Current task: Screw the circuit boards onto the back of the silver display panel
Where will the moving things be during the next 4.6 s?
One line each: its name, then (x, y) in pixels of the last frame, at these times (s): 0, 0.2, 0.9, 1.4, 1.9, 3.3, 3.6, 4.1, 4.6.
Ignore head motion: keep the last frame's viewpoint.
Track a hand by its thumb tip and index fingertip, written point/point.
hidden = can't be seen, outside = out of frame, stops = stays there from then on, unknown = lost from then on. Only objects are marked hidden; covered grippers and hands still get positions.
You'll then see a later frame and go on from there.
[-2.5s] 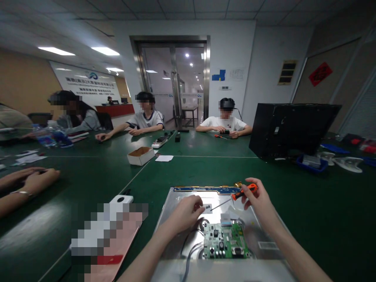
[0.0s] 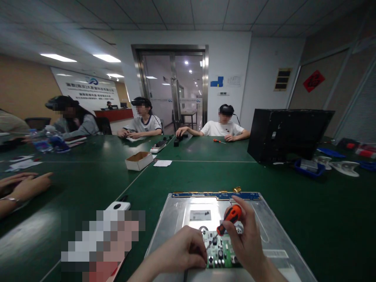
orange and black screwdriver: (226, 224) (222, 230) (220, 234) (217, 235) (216, 232) (212, 236) stops
right hand: (224, 222)/(231, 202) (221, 232)/(224, 214) (217, 242)/(222, 219) (215, 243)/(216, 222) (214, 242)/(215, 218) (209, 245)/(209, 222) stops

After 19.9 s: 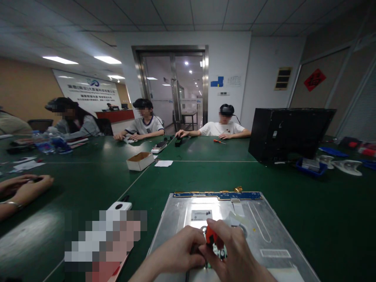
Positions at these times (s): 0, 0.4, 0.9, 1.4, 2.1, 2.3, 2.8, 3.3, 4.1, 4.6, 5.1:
orange and black screwdriver: (210, 237) (210, 233) (208, 236) (209, 234) (209, 235) (209, 238) (209, 235) (210, 235) (214, 230) (208, 232) (208, 226)
right hand: (210, 248)/(207, 223) (212, 245)/(207, 220) (210, 246)/(205, 224) (211, 245)/(207, 225) (212, 244)/(208, 224) (210, 249)/(205, 226) (212, 246)/(207, 225) (212, 244)/(205, 221) (214, 240)/(209, 220) (198, 232)/(206, 234) (202, 233)/(208, 231)

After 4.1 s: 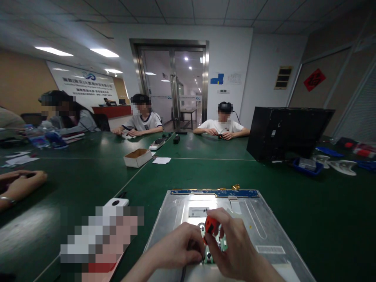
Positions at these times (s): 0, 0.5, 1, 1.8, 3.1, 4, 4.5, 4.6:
right hand: (212, 237)/(207, 218) (195, 230)/(203, 231) (199, 230)/(206, 228) (200, 237)/(205, 231) (206, 244)/(201, 231) (197, 238)/(203, 237) stops

